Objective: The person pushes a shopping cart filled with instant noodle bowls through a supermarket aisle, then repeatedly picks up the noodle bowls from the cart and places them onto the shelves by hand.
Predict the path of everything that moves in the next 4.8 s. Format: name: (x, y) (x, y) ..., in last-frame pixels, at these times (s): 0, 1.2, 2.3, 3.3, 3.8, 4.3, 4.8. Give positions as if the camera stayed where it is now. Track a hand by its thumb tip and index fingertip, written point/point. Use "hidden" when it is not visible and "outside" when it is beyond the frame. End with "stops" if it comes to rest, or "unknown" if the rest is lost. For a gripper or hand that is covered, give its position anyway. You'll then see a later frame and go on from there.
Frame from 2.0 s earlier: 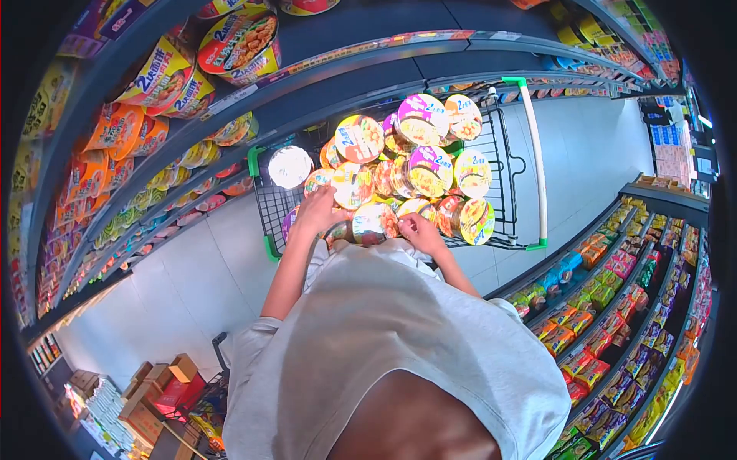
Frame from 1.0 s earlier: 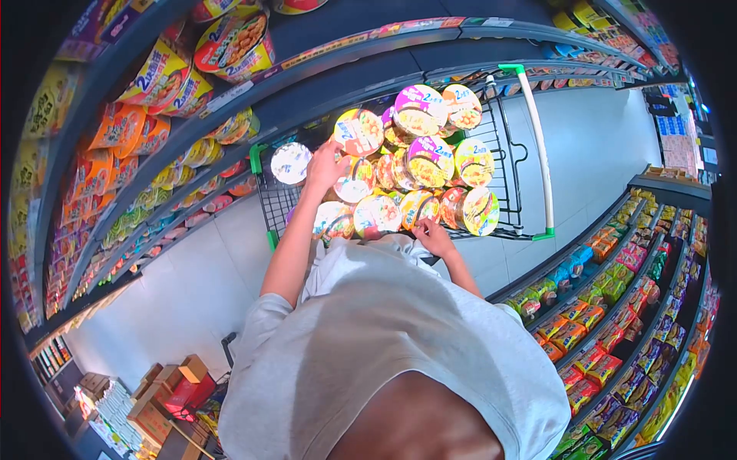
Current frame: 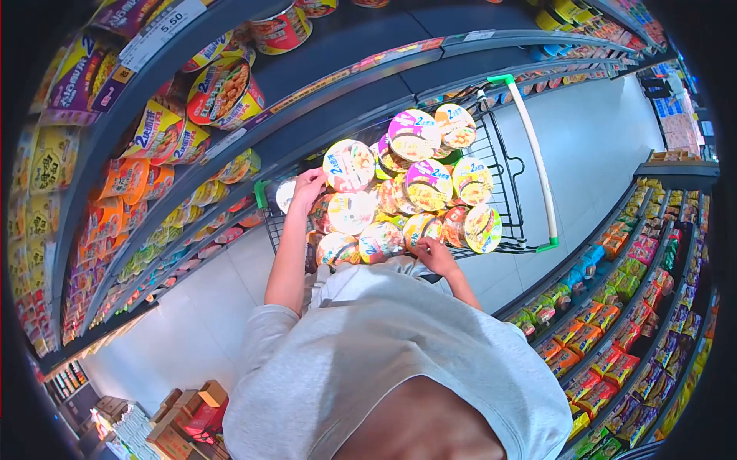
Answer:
shopping cart with green trim: (397, 186) (397, 186) (397, 186) (397, 186) (397, 186) (395, 205) (399, 202)
red and yellow noodle bowl: (349, 166) (361, 217) (209, 88) stops
left hand: (328, 174)/(328, 175) (319, 206)/(335, 201) (222, 118)/(179, 118) (236, 116)/(176, 107) (238, 139)/(178, 133) (321, 281)/(305, 264) (349, 257)/(337, 240)
right hand: (416, 249)/(419, 244) (384, 208)/(370, 206) (242, 77)/(245, 59) (254, 113)/(236, 81) (279, 142)/(273, 113) (392, 265)/(392, 259) (405, 253)/(409, 246)

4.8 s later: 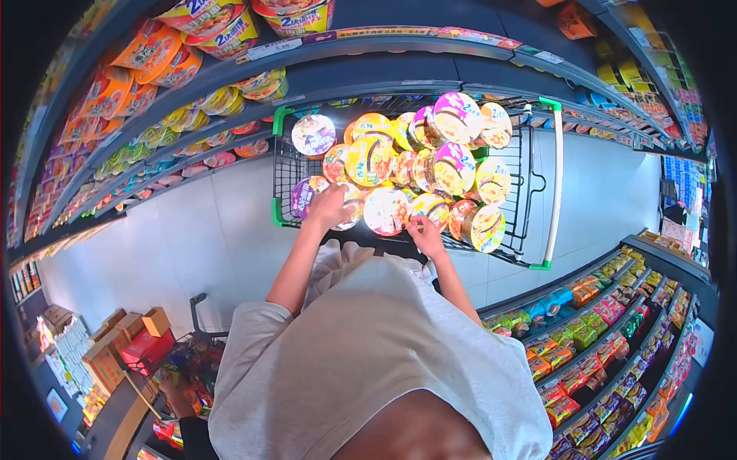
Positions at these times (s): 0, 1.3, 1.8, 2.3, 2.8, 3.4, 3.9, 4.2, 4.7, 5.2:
shopping cart with green trim: (415, 175) (428, 169) (430, 169) (427, 167) stops
green and yellow noodle bowl: (487, 229) (487, 229) (487, 229) (489, 228) (488, 228) (483, 226) (483, 231) (487, 228) (471, 192) (436, 185)
left hand: (353, 211)/(345, 190) (395, 247)/(386, 233) (400, 248)/(385, 232) (401, 242)/(385, 229) (492, 239)/(485, 213) (484, 239)/(480, 215) (488, 235)/(475, 223) (489, 226)/(481, 227) (446, 195)/(454, 195) (406, 200)/(415, 199)
right hand: (407, 225)/(412, 220) (452, 252)/(445, 243) (462, 260)/(454, 248) (494, 237)/(494, 229) (506, 234)/(516, 223) (499, 236)/(508, 228) (510, 231)/(512, 230) (523, 225)/(520, 219) (521, 180)/(509, 173) (470, 160)/(462, 151)

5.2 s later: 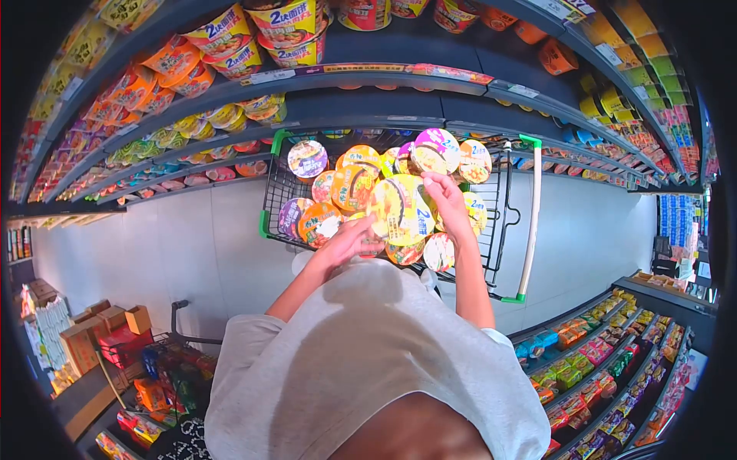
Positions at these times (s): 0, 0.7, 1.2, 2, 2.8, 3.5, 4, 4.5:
green and yellow noodle bowl: (402, 209) (325, 149) (312, 157) (312, 154) (327, 150) (379, 165) (376, 159) (330, 104)
left hand: (369, 218)/(380, 220) (322, 166)/(327, 175) (296, 159)/(308, 175) (292, 165)/(313, 164) (296, 152)/(320, 155) (351, 160)/(353, 166) (361, 161)/(358, 171) (320, 104)/(323, 117)
right hand: (427, 182)/(422, 175) (397, 182)/(390, 188) (394, 201)/(390, 206) (391, 208)/(389, 212) (388, 198)/(384, 202) (399, 176)/(382, 183) (386, 164)/(375, 174) (397, 189)/(387, 196)

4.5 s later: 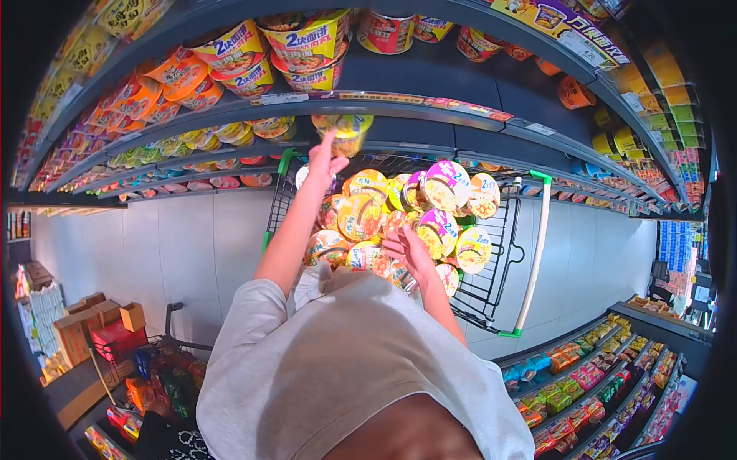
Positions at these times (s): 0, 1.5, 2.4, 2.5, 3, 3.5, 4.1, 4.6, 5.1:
shopping cart with green trim: (403, 230) (403, 230) (403, 230) (411, 227) (417, 229) (413, 240) (435, 233) (443, 224) (442, 226)
green and yellow noodle bowl: (343, 131) (320, 124) stops
left hand: (333, 131)/(334, 142) (319, 130)/(320, 135) (347, 211)/(345, 211) (361, 223)/(359, 222) (389, 296)/(386, 289) (386, 300)/(388, 297) (403, 293)/(406, 291) (422, 286)/(423, 284) (426, 291)/(424, 287)
right hand: (406, 226)/(395, 231) (435, 264)/(427, 268) (426, 284)/(423, 285) (431, 289)/(428, 289) (437, 311)/(445, 309) (434, 315)/(442, 312) (453, 314)/(466, 308) (468, 302)/(481, 293) (500, 273)/(516, 265)

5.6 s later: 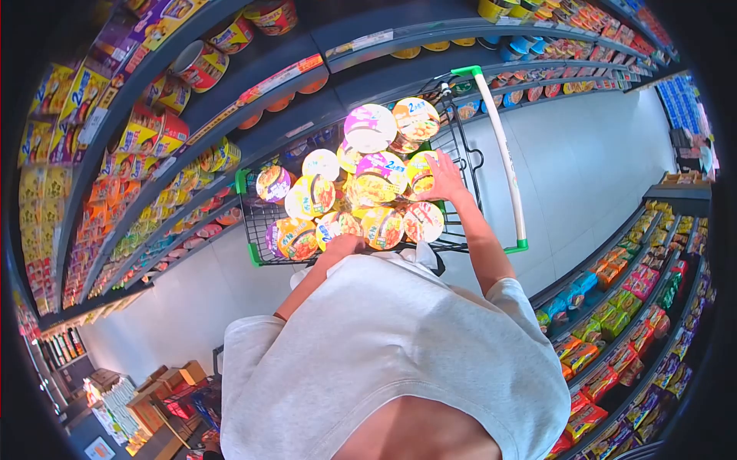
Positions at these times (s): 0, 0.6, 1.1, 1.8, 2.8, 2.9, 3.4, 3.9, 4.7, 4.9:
green and yellow noodle bowl: (427, 174) (434, 183) (398, 204) (340, 197) (235, 160) (230, 158) (222, 158) stops
left hand: (362, 254)/(361, 248) (381, 246)/(377, 236) (381, 226)/(370, 209) (302, 216)/(325, 218) (210, 180)/(223, 180) (205, 173)/(218, 174) (204, 156)/(205, 164) (241, 197)/(249, 198) (279, 224)/(282, 225) (287, 225)/(288, 225)
right hand: (421, 199)/(428, 153) (422, 210)/(438, 162) (395, 237)/(412, 183) (352, 192)/(349, 198) (316, 207)/(320, 213) (328, 212)/(330, 218) (339, 227)/(344, 230) (357, 234)/(359, 238) (404, 271)/(401, 280) (409, 267)/(406, 276)

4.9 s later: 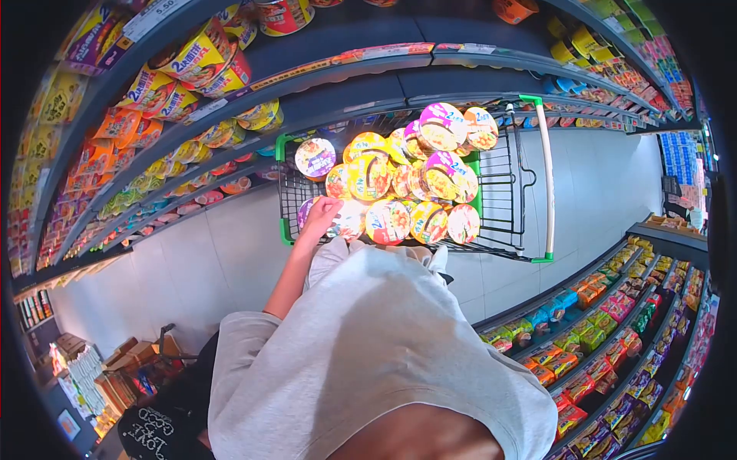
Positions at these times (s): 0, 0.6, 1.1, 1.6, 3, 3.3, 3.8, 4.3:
purple and yellow noodle bowl: (443, 175) (443, 175) (448, 175) (447, 177) (406, 192) (380, 199) (349, 201) (320, 186)
left hand: (342, 203)/(339, 203) (410, 212)/(404, 210) (432, 185)/(423, 189) (428, 189)/(426, 193) (377, 196)/(378, 196) (355, 206)/(360, 207) (321, 207)/(330, 202) (284, 199)/(304, 193)
right hand: (441, 262)/(437, 271) (465, 264)/(460, 271) (475, 279)/(469, 285) (487, 259)/(485, 262) (444, 177)/(422, 181) (418, 189)/(401, 194) (388, 191)/(373, 190) (360, 166)/(345, 168)

